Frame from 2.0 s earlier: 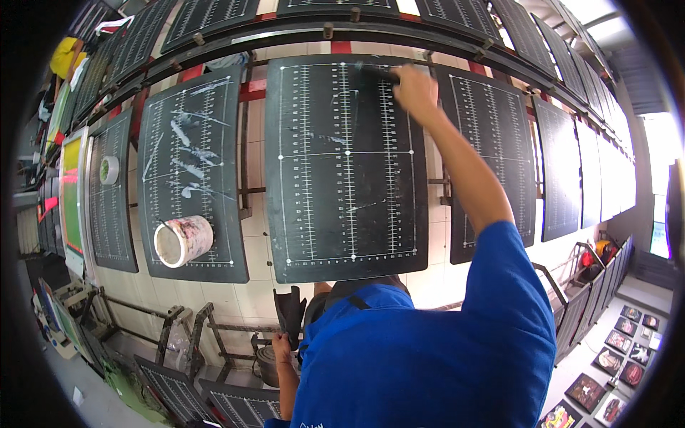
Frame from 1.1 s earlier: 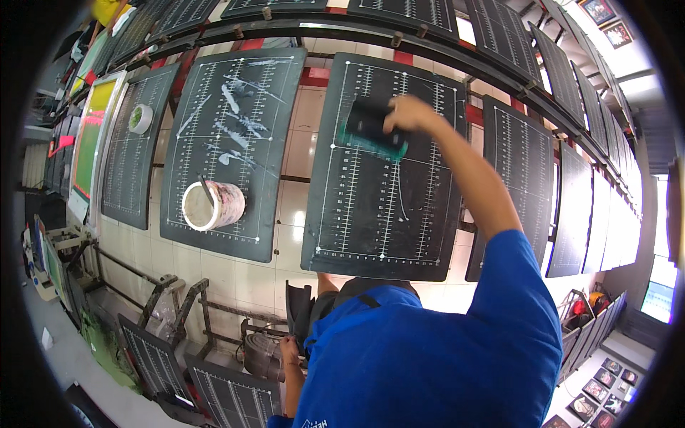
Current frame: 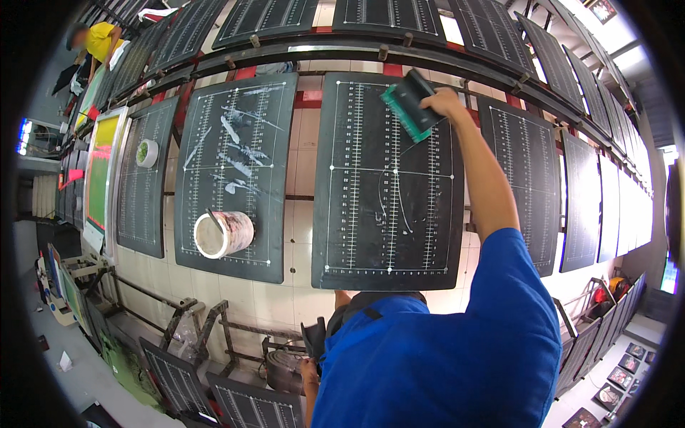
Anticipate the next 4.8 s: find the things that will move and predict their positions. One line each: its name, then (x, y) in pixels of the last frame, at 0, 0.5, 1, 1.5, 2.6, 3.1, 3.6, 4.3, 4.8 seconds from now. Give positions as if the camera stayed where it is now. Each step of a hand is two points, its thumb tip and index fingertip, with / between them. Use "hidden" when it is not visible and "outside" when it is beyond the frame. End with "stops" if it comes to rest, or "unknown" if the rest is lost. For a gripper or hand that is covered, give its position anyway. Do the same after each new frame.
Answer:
black squeegee with green blade: (412, 105) (381, 247) (428, 83) (424, 201) (390, 261) (364, 291) (338, 285) (339, 301) (351, 285)
dark gray cloth rag: (314, 337) (308, 323) (309, 341) (311, 313) (302, 281) (276, 317) (279, 305) (298, 320) (324, 323)
left hand: (312, 355)/(312, 358) (306, 341)/(306, 344) (305, 353)/(305, 355) (306, 333)/(305, 337) (293, 297)/(287, 293) (277, 319)/(277, 320) (274, 317)/(273, 317) (291, 323)/(294, 323) (318, 331)/(319, 326)
right hand: (422, 107)/(427, 101) (395, 258)/(385, 249) (444, 89)/(436, 79) (449, 211)/(437, 200) (405, 284)/(408, 268) (377, 302)/(374, 288) (351, 297)/(342, 285) (358, 308)/(343, 299) (370, 286)/(353, 285)

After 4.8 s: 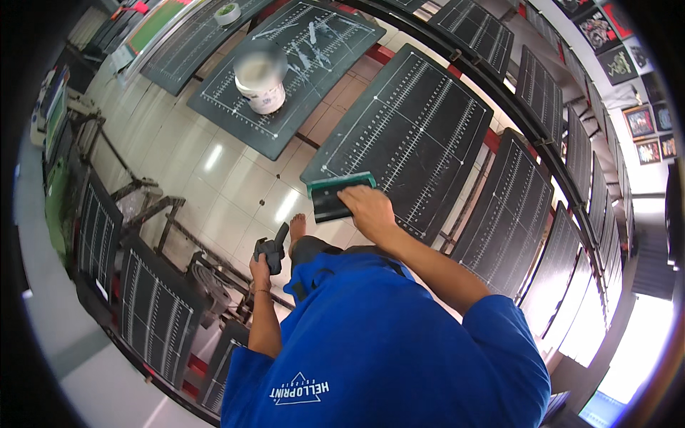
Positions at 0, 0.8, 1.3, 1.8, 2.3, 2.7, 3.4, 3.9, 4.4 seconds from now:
black squeegee with green blade: (339, 196) (392, 246) (464, 240) (471, 229) (485, 229) (491, 223) (498, 238) (491, 273) (493, 291)
dark gray cloth rag: (272, 250) (299, 231) (311, 182) (409, 253) (314, 220) (320, 152) (394, 49) (484, 103) (488, 120)
left hand: (262, 253)/(265, 251) (282, 229)/(286, 222) (301, 175)/(298, 173) (418, 249)/(411, 249) (299, 216)/(293, 215) (329, 130)/(321, 130) (421, 53)/(417, 50) (502, 127)/(501, 123) (479, 151)/(478, 152)
right hand: (354, 208)/(341, 197) (407, 255)/(397, 242) (473, 262)/(475, 248) (479, 253)/(479, 244) (487, 252)/(487, 243) (491, 243)/(492, 236) (493, 254)/(496, 250) (483, 288)/(488, 284) (487, 305)/(489, 301)

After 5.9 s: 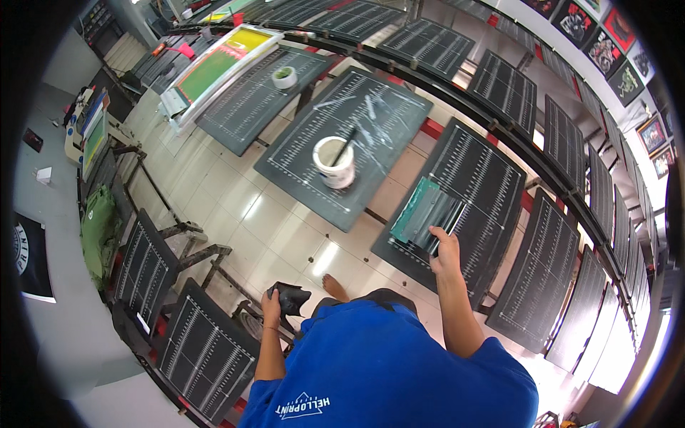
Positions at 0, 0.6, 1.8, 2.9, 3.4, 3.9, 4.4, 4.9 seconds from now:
black squeegee with green blade: (427, 216) (385, 207) (353, 243) (324, 187) stops
dark gray cloth rag: (290, 299) (227, 167) (243, 107) stops
white plastic glue tub: (334, 162) (334, 162) (340, 161) (285, 140) (287, 133) (260, 143) (164, 275) (214, 360)
black stirring stick: (344, 148) (344, 148) (347, 143) (284, 121) (282, 117) (256, 117) (115, 275) (145, 351)
left hand: (276, 289)/(277, 290) (209, 155)/(211, 155) (327, 188)/(336, 159) (294, 166)/(277, 144) (297, 159)/(277, 139) (275, 168)/(251, 151) (188, 276)/(167, 292) (226, 346)/(219, 372)
right hand: (432, 228)/(433, 222) (383, 214)/(386, 210) (343, 241)/(350, 242) (309, 175)/(312, 184) (301, 104)/(309, 109) (265, 103)/(271, 112) (138, 252)/(139, 254) (172, 344)/(176, 344)

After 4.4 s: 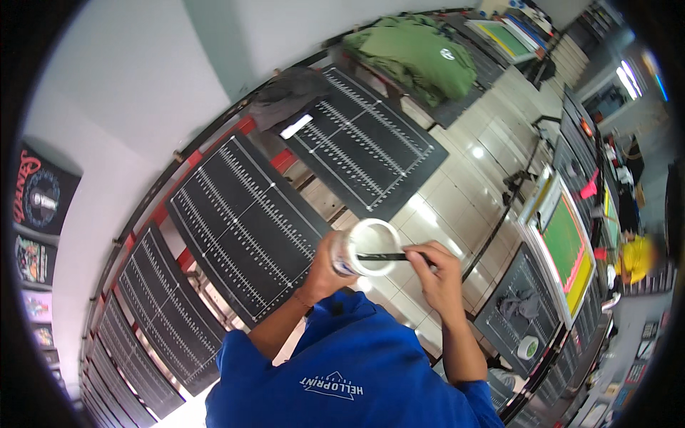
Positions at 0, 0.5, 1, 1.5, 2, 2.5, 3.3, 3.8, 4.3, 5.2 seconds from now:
black squeegee with green blade: (417, 403) (417, 403) (417, 403) (417, 403) (417, 403) (416, 405) (449, 418) (446, 409) (480, 425) (485, 397)
dark gray cloth rag: (519, 306) (519, 306) (519, 306) (519, 306) (520, 301) (543, 301) (520, 290) (514, 292) (512, 299) (502, 288)
white plastic glue tub: (366, 248) (248, 256) (234, 265) hidden hidden hidden hidden hidden hidden hidden
black stirring stick: (385, 257) (254, 249) hidden hidden hidden hidden hidden hidden hidden hidden
left hand: (360, 277)/(340, 234) (267, 273)/(232, 257) (272, 294)/(246, 285) (451, 254)/(452, 249) (518, 298)/(521, 284) (551, 291)/(550, 288) (503, 289)/(517, 282) (508, 284)/(514, 274) (505, 295)/(523, 292) (511, 286)/(513, 282)
right hand: (410, 257)/(406, 250) (264, 245)/(264, 241) (346, 256)/(342, 248) (480, 371)/(478, 365) (380, 407)/(373, 400) (392, 405)/(379, 400) (414, 412)/(418, 420) (415, 397)/(431, 405) outside (461, 399)/(475, 398)

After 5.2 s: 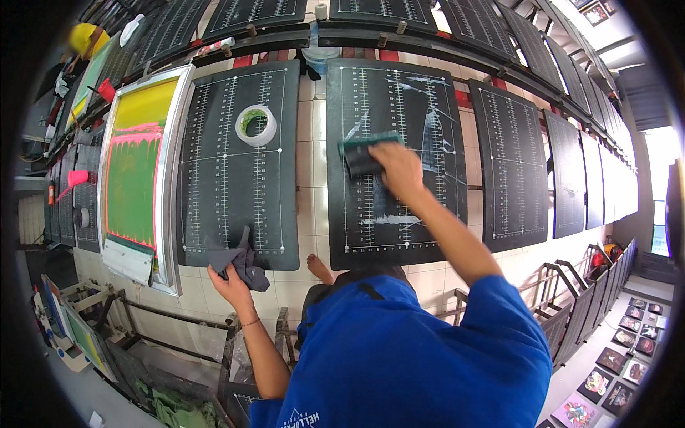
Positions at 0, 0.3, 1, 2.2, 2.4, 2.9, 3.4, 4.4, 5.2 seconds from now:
black squeegee with green blade: (368, 153) (364, 84) (430, 209) (387, 196) (378, 136) (431, 120) (420, 210) (421, 230) (412, 254)
dark gray cloth rag: (238, 262) (217, 250) (235, 239) stops
left hand: (226, 260)/(220, 254) (213, 252)/(208, 246) (238, 241)/(227, 224) (257, 304)/(256, 299) (267, 298)/(267, 294) (279, 329)/(281, 331) (268, 278)/(270, 279) (243, 299)/(245, 299) (261, 318)/(263, 318)
right hand: (389, 169)/(375, 150) (381, 92)/(373, 80) (438, 235)/(438, 215) (404, 204)/(394, 189) (397, 140)/(385, 129) (446, 136)/(439, 117) (437, 227)/(435, 210) (415, 252)/(425, 246) (428, 270)/(421, 253)

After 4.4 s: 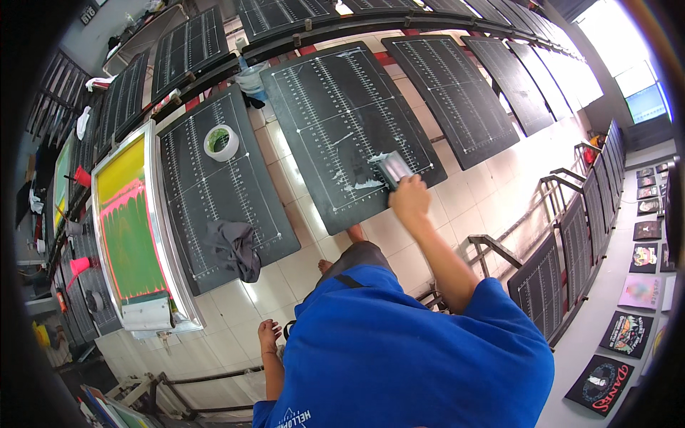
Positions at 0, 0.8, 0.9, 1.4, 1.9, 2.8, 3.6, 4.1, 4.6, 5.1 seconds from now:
black squeegee with green blade: (393, 170) (394, 190) (396, 205) (334, 148) (335, 126) (333, 191) (381, 188) (394, 182) (345, 213) (317, 120)
left hand: (269, 319)/(272, 319) (293, 331)/(296, 331) (294, 329)/(297, 330) (312, 284)/(308, 279) (631, 330)/(631, 302) (395, 306)/(388, 306) (411, 286)/(404, 287) (414, 295)/(413, 293) (402, 290)/(399, 289) (381, 297)/(382, 296)
right hand: (398, 192)/(404, 184) (415, 199)/(401, 186) (417, 209)/(399, 199) (356, 161)/(340, 146) (357, 127)/(344, 115) (351, 179)/(343, 177) (400, 172)/(381, 183) (410, 171)/(390, 179) (361, 205)/(343, 203) (341, 121)/(331, 116)

